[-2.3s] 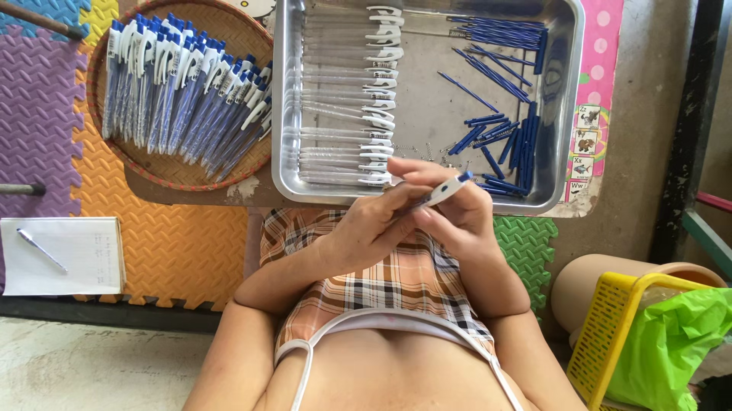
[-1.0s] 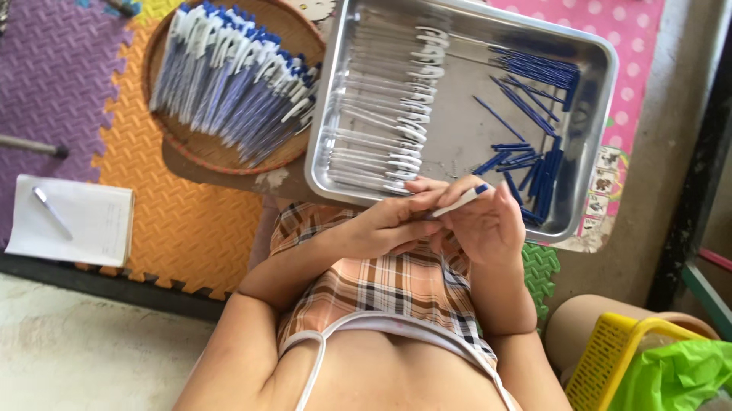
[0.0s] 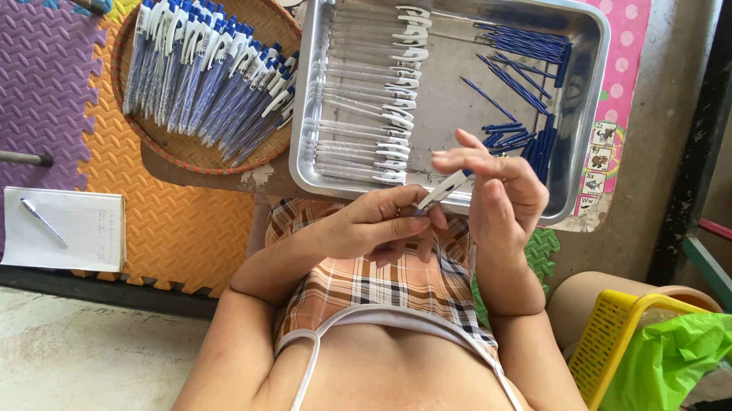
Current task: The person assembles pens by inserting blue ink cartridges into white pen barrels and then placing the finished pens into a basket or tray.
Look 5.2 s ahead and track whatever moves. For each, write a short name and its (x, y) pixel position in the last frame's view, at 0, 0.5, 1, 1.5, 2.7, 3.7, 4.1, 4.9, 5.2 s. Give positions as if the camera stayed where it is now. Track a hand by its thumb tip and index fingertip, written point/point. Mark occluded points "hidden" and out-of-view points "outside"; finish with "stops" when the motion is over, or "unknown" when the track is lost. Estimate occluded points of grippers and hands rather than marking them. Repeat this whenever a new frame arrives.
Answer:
assembled blue and white pen: (435, 195) (440, 185) (261, 97) hidden hidden hidden hidden hidden hidden
thin blue ink cartridge: (489, 99) (489, 99) (489, 99) (489, 99) (489, 99) (489, 99) (489, 99) (502, 122) (472, 170)
left hand: (423, 221)/(440, 226) (426, 201)/(440, 188) (278, 119)/(279, 99) (239, 70)/(207, 30) (411, 125)/(416, 103) (433, 155)/(436, 156) (434, 152)/(450, 156) (398, 151)/(398, 140) (398, 150)/(398, 139)
right hand: (493, 184)/(468, 167) (412, 196)/(422, 160) (494, 160)/(513, 130) (506, 157)/(511, 136) (586, 401)/outside unknown

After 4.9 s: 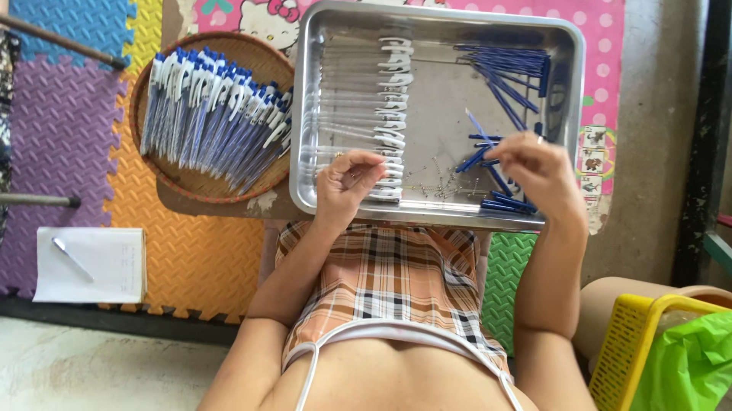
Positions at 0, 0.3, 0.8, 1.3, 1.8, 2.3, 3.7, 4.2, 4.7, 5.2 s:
clear pen barrel with white clip: hidden hidden hidden hidden hidden hidden (369, 199) (385, 198) (369, 199) (393, 197)
thin blue ink cartridge: (484, 136) (460, 183) (418, 204) (449, 218) (458, 221) (442, 211) (456, 200) hidden hidden hidden
blue pen plunger: hidden hidden hidden hidden hidden hidden hidden hidden (495, 183) (456, 196)
tiny metal spring: hidden hidden (390, 184) (398, 212) (400, 214) hidden (418, 199) hidden hidden hidden
left hand: (383, 171)/(382, 161) (383, 170)/(382, 160) (384, 191)/(387, 184) (394, 218)/(393, 207) (392, 219)/(392, 208) (407, 219)/(409, 210) (368, 201)/(370, 195) (379, 213)/(388, 194) (370, 205)/(373, 191) (391, 195)/(393, 179)
right hand: (504, 168)/(489, 160) (484, 210)/(474, 202) (440, 219)/(434, 212) (479, 228)/(467, 218) (498, 230)/(488, 225) (475, 210)/(460, 204) (486, 204)/(481, 196) (406, 189)/(407, 160) (486, 185)/(488, 173) (456, 209)/(456, 192)

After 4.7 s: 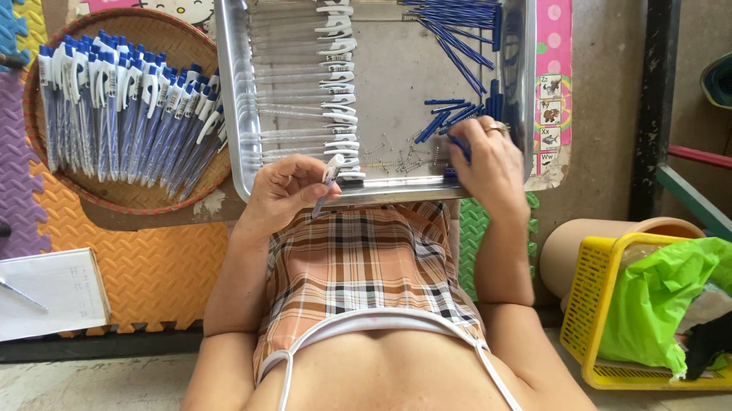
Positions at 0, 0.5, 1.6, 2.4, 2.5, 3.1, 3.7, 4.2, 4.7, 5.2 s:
clear pen barrel with white clip: (327, 183) (350, 177) (373, 206) (389, 190) (396, 186) (403, 184) (400, 182) (381, 203) (380, 202) (159, 160)
blue pen plunger: (459, 145) (419, 167) (452, 176) (432, 160) (440, 155) (438, 153) (430, 154) hidden hidden hidden
left hand: (329, 188)/(330, 173) (349, 175)/(348, 157) (374, 213)/(379, 197) (375, 214)/(387, 185) (374, 218)/(387, 185) (381, 221)/(394, 191) (380, 209)/(385, 181) (360, 213)/(368, 196) (365, 215)/(369, 198) (195, 177)/(175, 151)
right hand: (450, 149)/(450, 135) (421, 180)/(418, 162) (466, 178)/(463, 160) (425, 169)/(413, 162) (436, 164)/(424, 146) (430, 177)/(413, 130) (370, 190)/(358, 176) (427, 183)/(391, 211) (366, 205)/(374, 185) (421, 166)/(430, 113)

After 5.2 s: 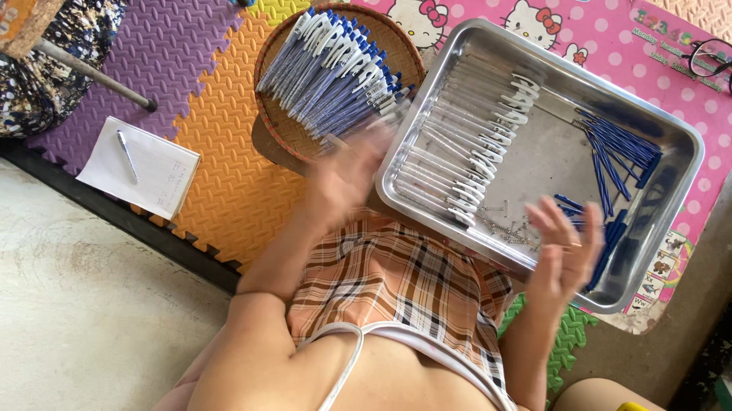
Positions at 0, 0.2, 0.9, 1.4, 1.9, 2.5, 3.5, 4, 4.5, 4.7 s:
clear pen barrel with white clip: (364, 128) (293, 26) (290, 30) (291, 33) hidden hidden hidden hidden hidden hidden
thin blue ink cartridge: hidden hidden hidden hidden hidden (592, 173) (632, 247) (609, 276) (577, 257) (524, 243)
left hand: (374, 153)/(381, 128) (285, 61)/(285, 33) (281, 39)/(279, 20) (282, 35)/(284, 22) (334, 56)/(346, 33) (510, 211)/(511, 210) (526, 205)/(528, 204) (540, 241)/(552, 235) (549, 244)/(558, 242) (563, 252)/(582, 232)
right hand: (553, 243)/(588, 207) (586, 248)/(619, 224) (572, 242)/(596, 219) (569, 241)/(590, 220) (607, 250)/(617, 227) (605, 200)/(608, 181) (612, 232)/(615, 224) (629, 288)/(637, 287) (578, 261)/(574, 257) (553, 250)/(549, 241)

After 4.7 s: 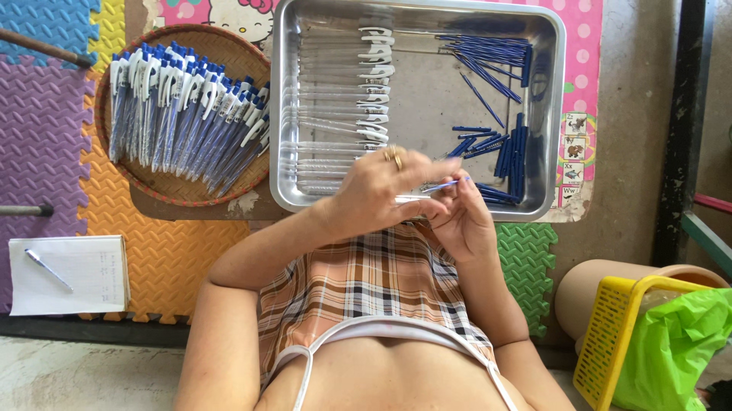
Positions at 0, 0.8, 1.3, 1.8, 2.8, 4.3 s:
clear pen barrel with white clip: (341, 134) (362, 135) (381, 175) (398, 193) (385, 185) (414, 222)
thin blue ink cartridge: (438, 188) (482, 171) (474, 183) hidden hidden hidden
blue pen plunger: hidden hidden hidden hidden (445, 164) (470, 191)
left hand: (446, 194)/(454, 168) (367, 146)/(368, 140) (387, 180)/(388, 177) (393, 206)/(401, 182) (386, 182)/(392, 153) (411, 233)/(422, 209)
right hand: (465, 184)/(458, 177) (509, 178)/(506, 168) (488, 186)/(491, 181) (409, 200)/(402, 165) (456, 180)/(451, 160) (474, 189)/(465, 185)

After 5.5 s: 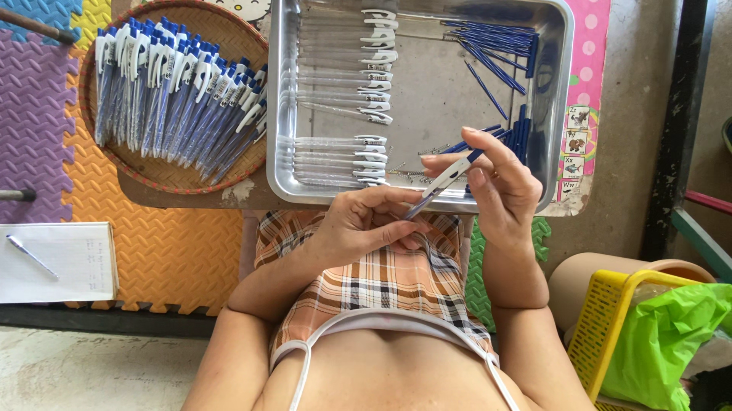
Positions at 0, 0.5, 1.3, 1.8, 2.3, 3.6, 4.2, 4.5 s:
clear pen barrel with white clip: (438, 187) (439, 195) (431, 193) (418, 194) (397, 196) hidden hidden hidden
thin blue ink cartridge: (486, 90) (486, 90) (486, 90) (486, 90) (486, 90) (486, 90) (483, 80) (495, 75)
blue pen plunger: (474, 155) (473, 167) (472, 176) hidden hidden hidden hidden hidden
left hand: (412, 231)/(425, 198) (415, 236)/(429, 205) (411, 209)/(417, 189) (394, 204)/(405, 191) (374, 209)/(382, 193) (396, 149)/(394, 128) (389, 154)/(390, 147) (405, 162)/(393, 150)
right hand: (474, 177)/(465, 134) (465, 190)/(461, 145) (425, 192)/(417, 153) (474, 176)/(422, 186) (399, 200)/(405, 151) (509, 167)/(517, 141) (500, 106)/(501, 85) (510, 107)/(503, 88)

